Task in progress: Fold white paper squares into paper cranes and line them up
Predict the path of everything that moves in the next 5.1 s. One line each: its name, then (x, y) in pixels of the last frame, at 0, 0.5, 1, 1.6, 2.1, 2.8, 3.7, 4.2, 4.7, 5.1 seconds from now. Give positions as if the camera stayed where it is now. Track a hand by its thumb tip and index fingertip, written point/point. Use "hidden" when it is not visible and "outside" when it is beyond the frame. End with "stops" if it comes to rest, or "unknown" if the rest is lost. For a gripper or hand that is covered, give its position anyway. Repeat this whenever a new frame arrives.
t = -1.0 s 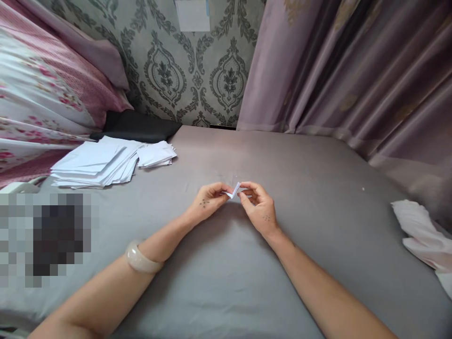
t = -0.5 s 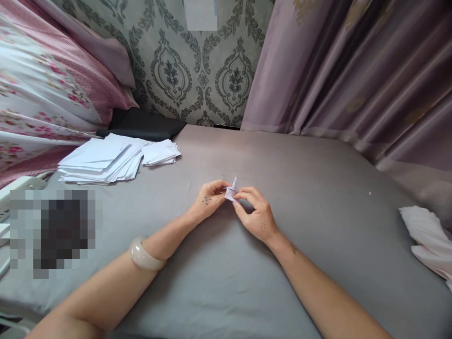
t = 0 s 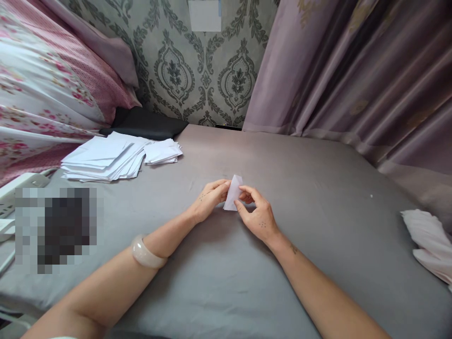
left hand: (231, 186)/(240, 187) (238, 191)/(239, 186) (235, 189)/(232, 185) (223, 185)/(224, 184) (239, 209)/(239, 200) (230, 203)/(228, 207) (229, 199)/(227, 200) stops
right hand: (239, 202)/(238, 189) (240, 200)/(240, 188) (246, 192)/(247, 187) (247, 197)/(244, 186) (245, 206)/(237, 198) (245, 208)/(239, 201) (243, 201)/(244, 204) (244, 200)/(245, 205) (244, 200)/(246, 205) (253, 197)/(246, 194)

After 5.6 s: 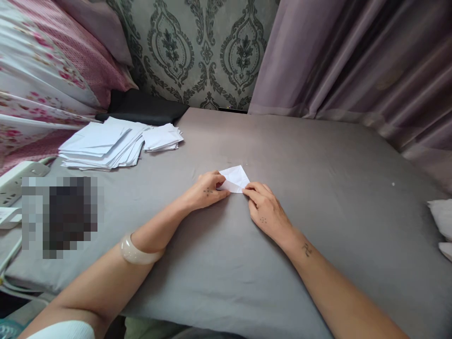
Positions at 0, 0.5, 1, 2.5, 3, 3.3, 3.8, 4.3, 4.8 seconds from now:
left hand: (229, 191)/(220, 193) (229, 185)/(239, 184) (239, 190)/(240, 194) (239, 200)/(237, 203) (236, 196)/(235, 201) (231, 181)/(232, 163) (237, 199)/(232, 200) (240, 192)/(233, 195) (237, 196)/(229, 197)
right hand: (254, 198)/(238, 194) (254, 198)/(238, 193) (253, 199)/(239, 196) (265, 190)/(257, 187) (250, 190)/(251, 187) (254, 186)/(246, 184) (255, 196)/(251, 200) (254, 193)/(253, 197) (255, 196)/(244, 197)

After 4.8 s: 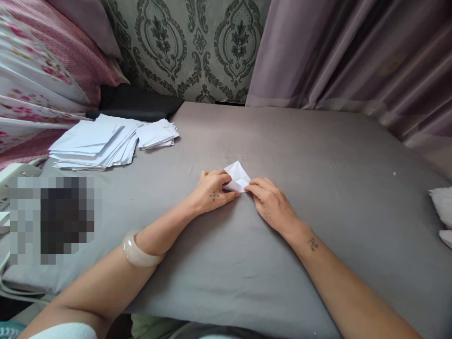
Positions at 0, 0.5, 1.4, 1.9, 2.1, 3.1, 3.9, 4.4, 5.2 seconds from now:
white origami paper square: (237, 177) (241, 177) (241, 177) (242, 177) (242, 176) (241, 168) (241, 178) (240, 179) (246, 178)
left hand: (236, 192)/(228, 192) (235, 181)/(236, 169) (241, 198)/(245, 196) (248, 201)/(254, 193) (249, 201)/(255, 192) (232, 182)/(242, 179) (237, 188)/(233, 192) (223, 190)/(238, 177) (240, 191)/(243, 193)
right hand: (255, 191)/(243, 192) (252, 194)/(242, 194) (273, 196)/(257, 198) (273, 195)/(260, 198) (272, 194)/(260, 197) (264, 183)/(252, 183) (253, 192)/(253, 198) (254, 195)/(247, 199) (258, 202)/(248, 204)

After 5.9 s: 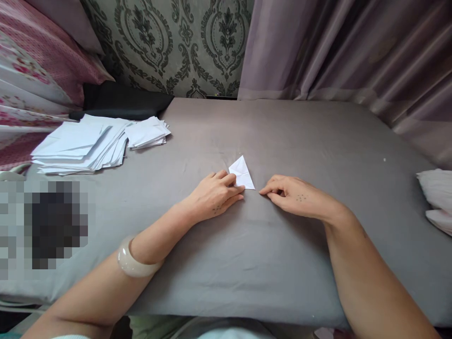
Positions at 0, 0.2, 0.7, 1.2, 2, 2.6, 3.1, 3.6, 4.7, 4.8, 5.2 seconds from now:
white origami paper square: (242, 174) (243, 174) (239, 172) (233, 170) (234, 167) (233, 168) (237, 171) (238, 172) (243, 181) (245, 181) (232, 168)
left hand: (243, 198)/(244, 191) (247, 200)/(252, 189) (238, 182)/(236, 176) (228, 183)/(231, 189) (235, 180)/(236, 177) (228, 173)/(225, 165) (235, 185)/(237, 187) (235, 190)/(248, 187) (239, 179)/(239, 178) (243, 181)/(240, 184) (219, 161)/(220, 165)
right hand: (272, 194)/(260, 197) (271, 192)/(260, 195) (247, 183)/(245, 183) (253, 183)/(248, 188) (249, 188)/(239, 187) (250, 190)/(238, 189) (262, 192)/(245, 192) (271, 195)/(259, 198) (250, 170)/(249, 177) (258, 164)/(253, 170) (246, 175)/(255, 174)

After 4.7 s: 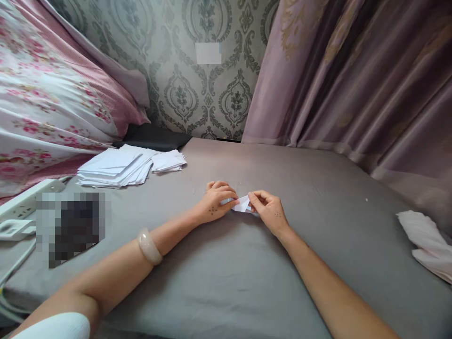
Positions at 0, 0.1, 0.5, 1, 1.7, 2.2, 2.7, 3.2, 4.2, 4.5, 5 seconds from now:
white origami paper square: (243, 204) (245, 204) (235, 193) (238, 194) (240, 201) (241, 202) (238, 203) (238, 204) (243, 206) (245, 212) (240, 201)
left hand: (240, 202)/(240, 203) (243, 203)/(241, 207) (225, 185)/(225, 189) (233, 192)/(230, 182) (238, 199)/(237, 198) (239, 199)/(236, 201) (239, 197)/(233, 200) (241, 201)/(234, 197) (246, 207)/(242, 212) (246, 213)/(242, 217) (237, 195)/(238, 206)
right hand: (249, 194)/(248, 202) (254, 189)/(252, 195) (246, 197)/(253, 198) (249, 198)/(248, 193) (247, 200)/(245, 198) (245, 200)/(242, 199) (240, 205)/(241, 197) (242, 202)/(239, 198) (244, 201)/(243, 202) (252, 192)/(250, 198) (245, 199)/(243, 204)

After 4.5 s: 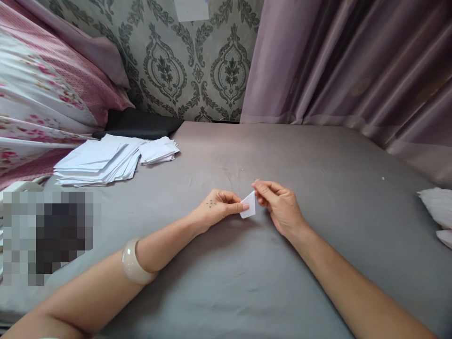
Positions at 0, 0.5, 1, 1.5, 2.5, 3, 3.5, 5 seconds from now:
white origami paper square: (249, 204) (243, 192) (243, 194) (236, 198) (238, 195) stops
left hand: (250, 205)/(245, 210) (239, 185)/(240, 198) (235, 191)/(238, 195) (228, 199)/(235, 197) (233, 191)/(233, 195) (233, 191)/(231, 196) (232, 190)/(236, 193) (238, 189)/(234, 191)
right hand: (257, 182)/(253, 188) (249, 190)/(246, 195) (248, 194)/(243, 194) (245, 200)/(240, 197) (244, 191)/(247, 198) (244, 191)/(248, 198) (247, 192)/(244, 192) (250, 191)/(247, 180)

